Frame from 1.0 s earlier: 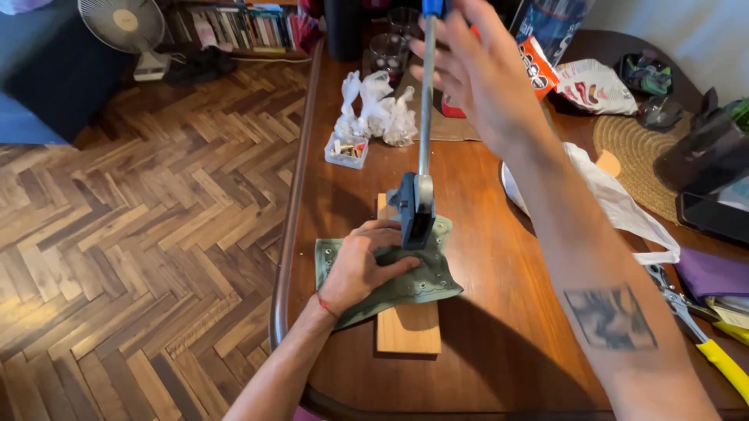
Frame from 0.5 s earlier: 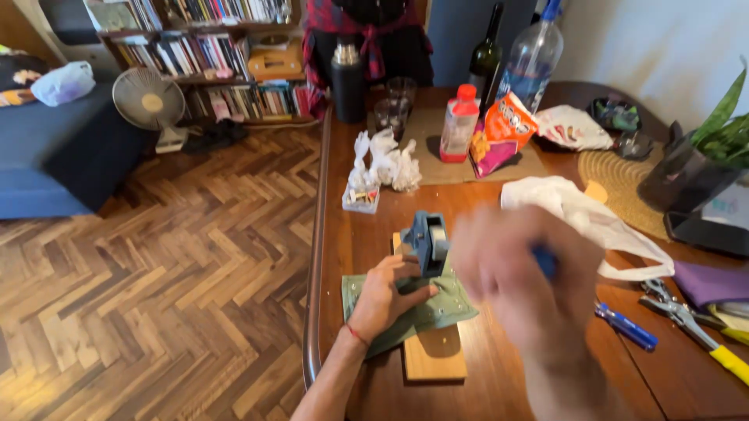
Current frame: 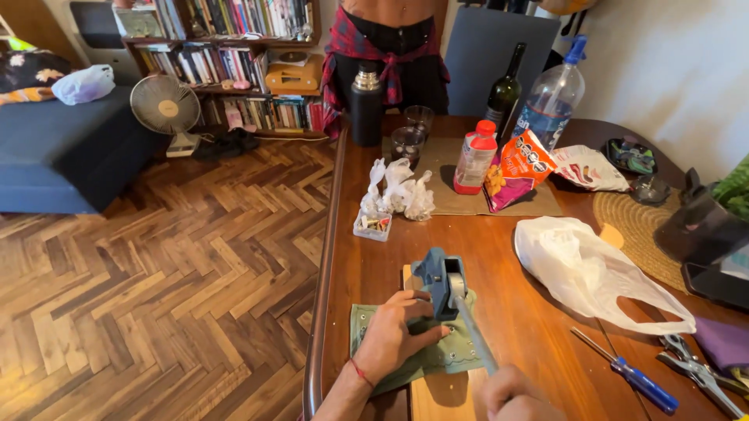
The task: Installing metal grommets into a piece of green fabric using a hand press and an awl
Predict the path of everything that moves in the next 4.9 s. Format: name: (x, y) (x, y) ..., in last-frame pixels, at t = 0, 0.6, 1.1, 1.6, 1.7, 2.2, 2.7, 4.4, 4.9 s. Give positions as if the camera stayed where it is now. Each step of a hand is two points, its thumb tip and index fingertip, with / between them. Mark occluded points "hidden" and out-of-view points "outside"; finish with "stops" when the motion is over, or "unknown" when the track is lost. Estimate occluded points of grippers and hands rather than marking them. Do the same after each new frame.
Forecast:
green fabric piece with metal grommets: (421, 343) (429, 332) (427, 340) (445, 336) (459, 330) outside outside outside outside
hand press lever with blue grip: (480, 345) (453, 178) stops
left hand: (447, 327)/(434, 316) (446, 321)/(443, 312) (450, 339)/(436, 305) (455, 357)/(431, 296) (457, 356)/(435, 308) (469, 393)/(447, 345) (491, 416)/outside (519, 409)/(520, 385) (519, 408)/(519, 383)
right hand: (495, 408)/outside (486, 184)/(490, 130) (465, 301)/(459, 289) (478, 309)/(485, 274) (497, 305)/(493, 276) outside/(576, 377) outside unknown

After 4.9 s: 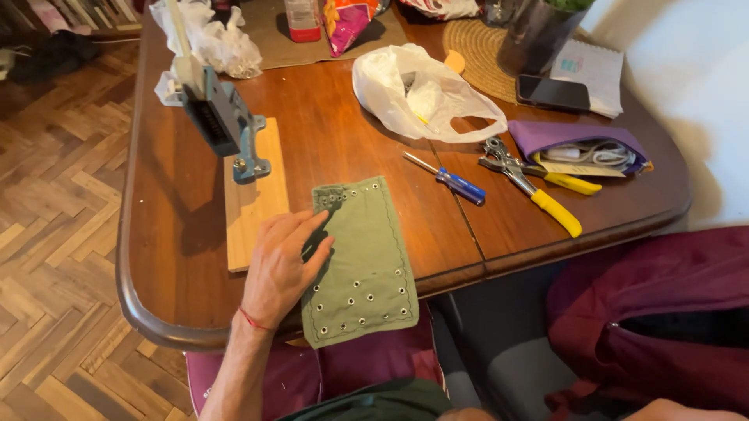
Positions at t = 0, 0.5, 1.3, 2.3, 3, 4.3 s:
left hand: (331, 238)/(327, 215) (314, 231)/(323, 214) (302, 227)/(303, 197) (310, 240)/(313, 207) (311, 240)/(311, 208) (319, 244)/(308, 205)

